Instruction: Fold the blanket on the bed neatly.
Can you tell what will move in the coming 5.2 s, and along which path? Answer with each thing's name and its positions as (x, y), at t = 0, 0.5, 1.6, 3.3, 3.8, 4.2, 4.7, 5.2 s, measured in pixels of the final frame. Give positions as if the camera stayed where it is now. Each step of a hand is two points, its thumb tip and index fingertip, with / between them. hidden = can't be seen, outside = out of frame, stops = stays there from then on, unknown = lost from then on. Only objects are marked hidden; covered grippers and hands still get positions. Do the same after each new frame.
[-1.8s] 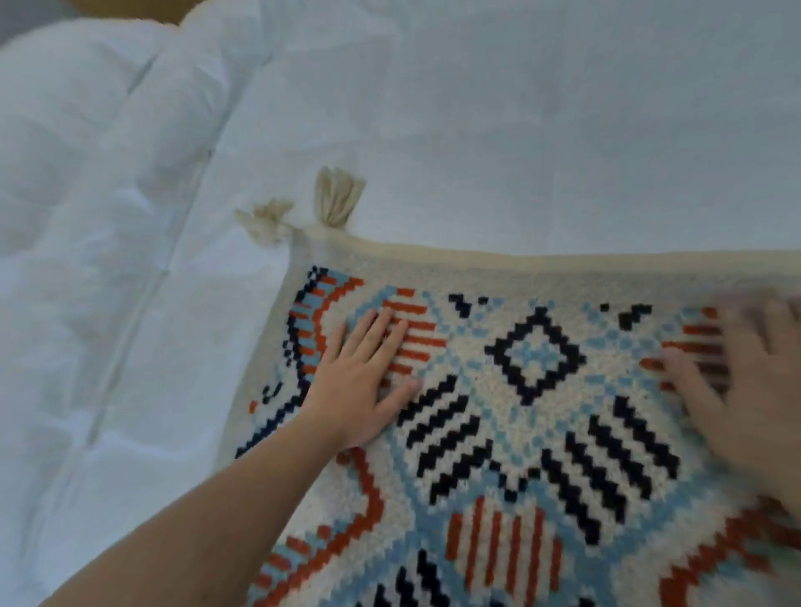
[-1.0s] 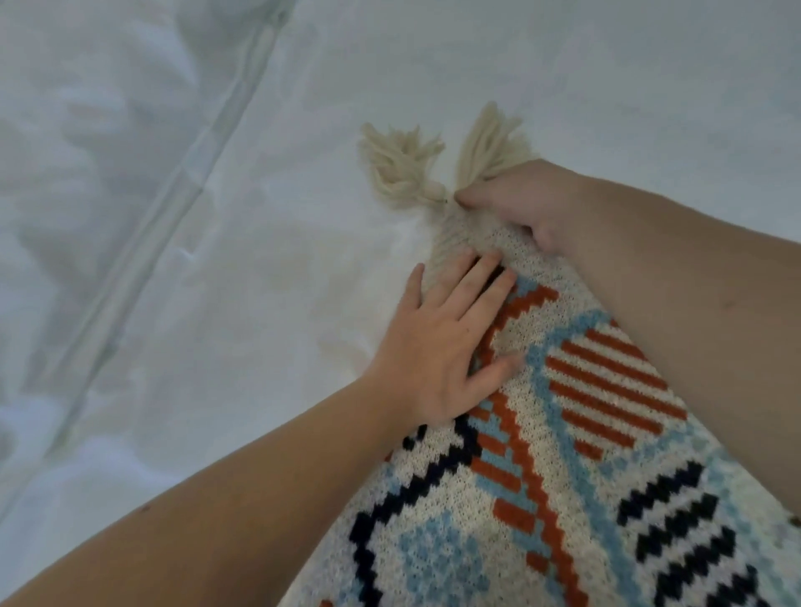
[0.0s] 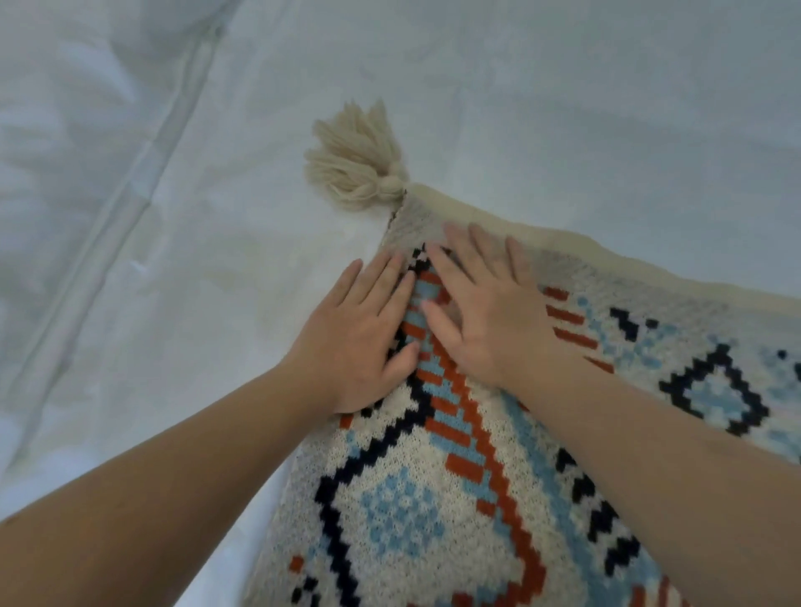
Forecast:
patterned knit blanket with tassels: (544, 451) (544, 451) (544, 451) (544, 451) (544, 451) (639, 533) outside outside
left hand: (421, 337)/(408, 262) (443, 437)/(436, 361) outside/(656, 586) outside unknown
right hand: (427, 293)/(441, 236) (607, 390)/(641, 325) outside outside outside outside outside (595, 583)/(586, 460)

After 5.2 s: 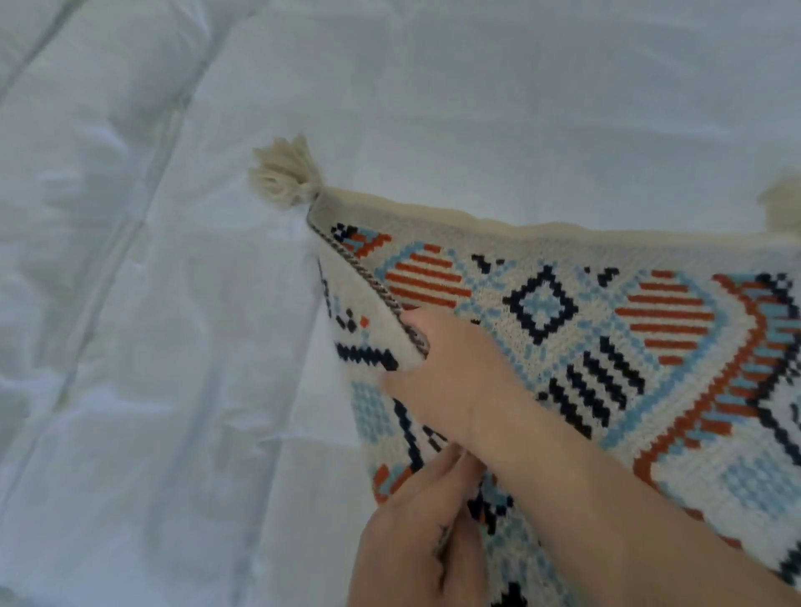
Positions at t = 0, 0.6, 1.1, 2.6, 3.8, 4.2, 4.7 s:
patterned knit blanket with tassels: (576, 400) (648, 421) (717, 429) (683, 438) (678, 446) stops
left hand: (466, 437)/(499, 386) (507, 246)/(578, 220) (776, 253)/outside outside (698, 362)/(705, 307) (649, 389)/(665, 331) (638, 350)/(654, 287)
right hand: (378, 359)/(391, 312) (705, 429)/(711, 352) outside (710, 552)/(774, 515) (630, 517)/(657, 462) (596, 501)/(632, 444) unknown

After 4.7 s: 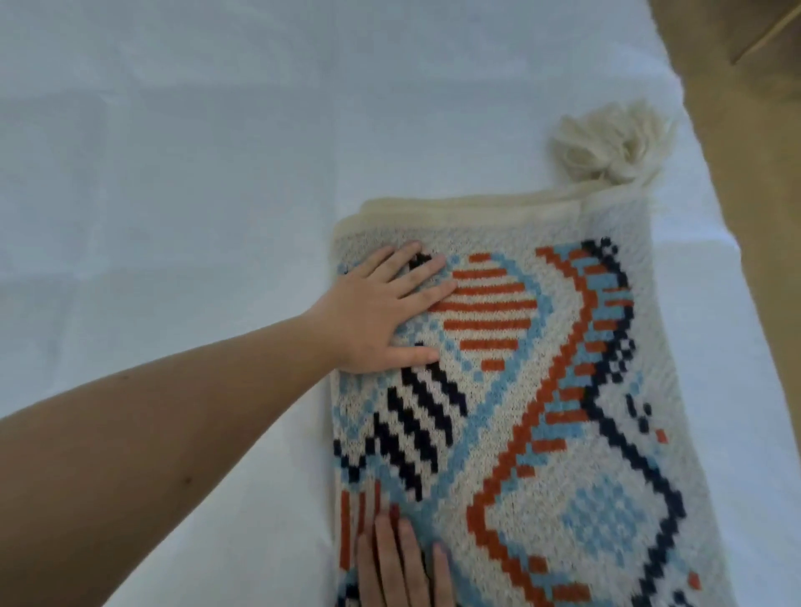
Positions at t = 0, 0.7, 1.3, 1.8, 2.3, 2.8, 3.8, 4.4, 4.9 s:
patterned knit blanket with tassels: (513, 432) (513, 432) (513, 432) (515, 397) (509, 360) (495, 300) stops
left hand: (441, 347)/(456, 268) (421, 482)/(450, 393) outside/(410, 591) (399, 566)/(416, 542) (391, 305)/(399, 331) (403, 218)/(363, 156) (488, 301)/(482, 233) (489, 303)/(481, 232) (475, 294)/(452, 212)

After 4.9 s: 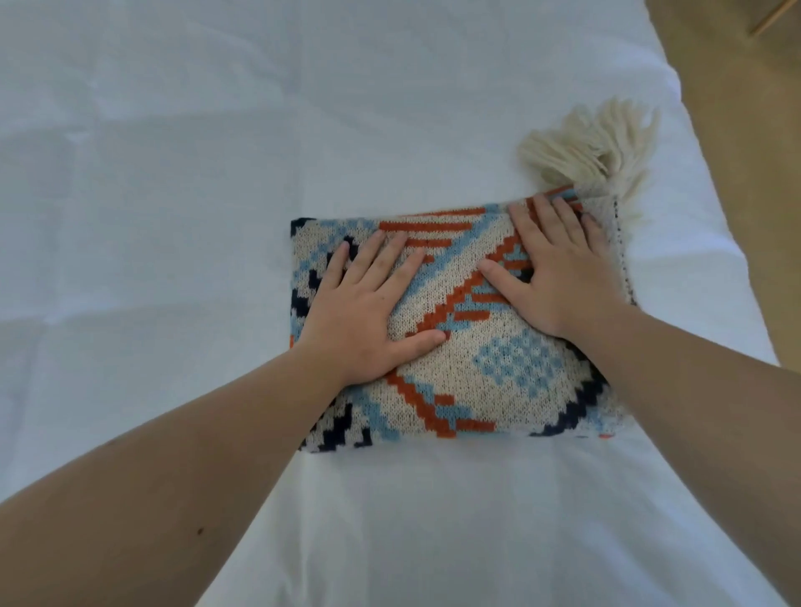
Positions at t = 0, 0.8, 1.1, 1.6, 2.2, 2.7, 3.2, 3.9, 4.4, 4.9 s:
patterned knit blanket with tassels: (461, 325) (461, 325) (461, 325) (461, 325) (461, 325) (461, 325) (462, 324) (429, 540) (422, 511) outside
left hand: (444, 329)/(418, 239) (441, 338)/(415, 245) (449, 347)/(424, 264) (414, 390)/(404, 312) (406, 397)/(396, 314) (408, 451)/(397, 346) (376, 439)/(397, 372) (319, 573)/(269, 449) (299, 468)/(308, 474) (203, 603)/(226, 571)
right hand: (484, 259)/(516, 200) (483, 343)/(506, 271) (481, 341)/(516, 273) (456, 412)/(504, 332) (434, 444)/(481, 359) (407, 452)/(444, 350) (477, 437)/(496, 355) (487, 587)/(526, 471) (533, 492)/(623, 430) outside/(615, 570)

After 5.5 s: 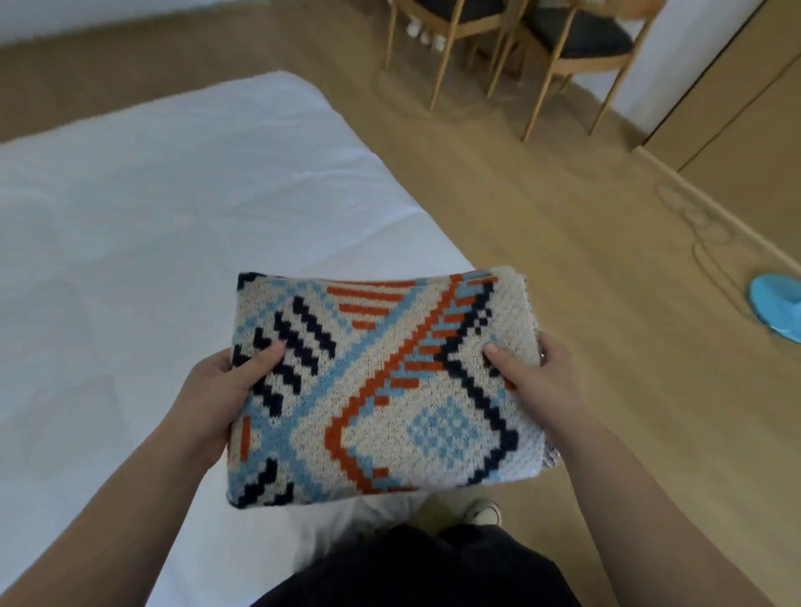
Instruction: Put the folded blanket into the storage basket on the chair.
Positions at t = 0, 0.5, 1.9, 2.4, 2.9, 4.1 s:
patterned knit blanket with tassels: (388, 386) outside outside outside hidden hidden
left hand: (294, 342)/(287, 358) outside/(740, 348) outside outside unknown
right hand: (485, 347)/(506, 331) outside outside unknown

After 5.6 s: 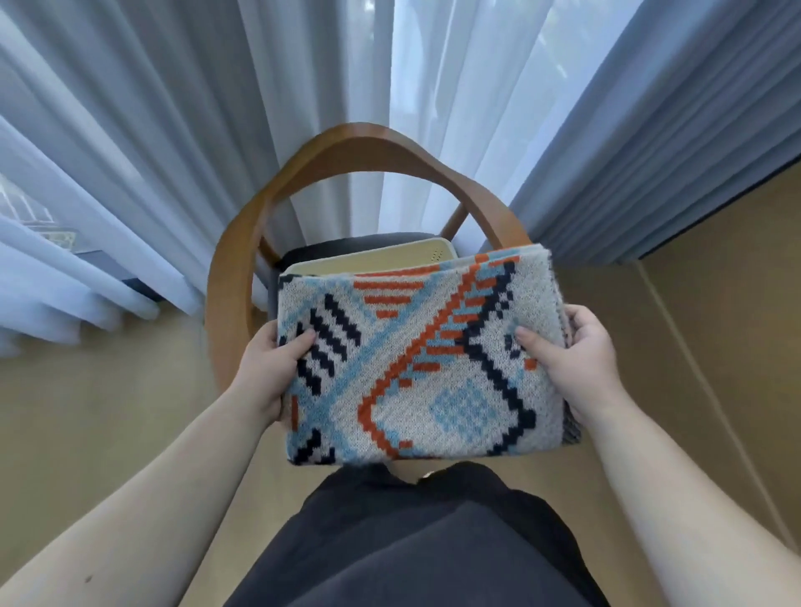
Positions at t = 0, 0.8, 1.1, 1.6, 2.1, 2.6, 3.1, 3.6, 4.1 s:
patterned knit blanket with tassels: (423, 359) (381, 308) (381, 310) (381, 317) stops
left hand: (316, 331)/(306, 323) (312, 297)/(299, 290) (351, 311)/(333, 283) (353, 307)/(321, 288) (350, 304)/(325, 288) (349, 305)/(335, 285) (351, 309)/(337, 293) (348, 309)/(332, 293) (372, 323)/(352, 295)
right hand: (515, 333)/(539, 313) (420, 285)/(428, 272) (427, 291)/(439, 269) (397, 275)/(415, 268) (394, 273)/(417, 272) (395, 262)/(406, 250) (388, 300)/(399, 271) (391, 299)/(412, 266) (391, 313)/(401, 278)

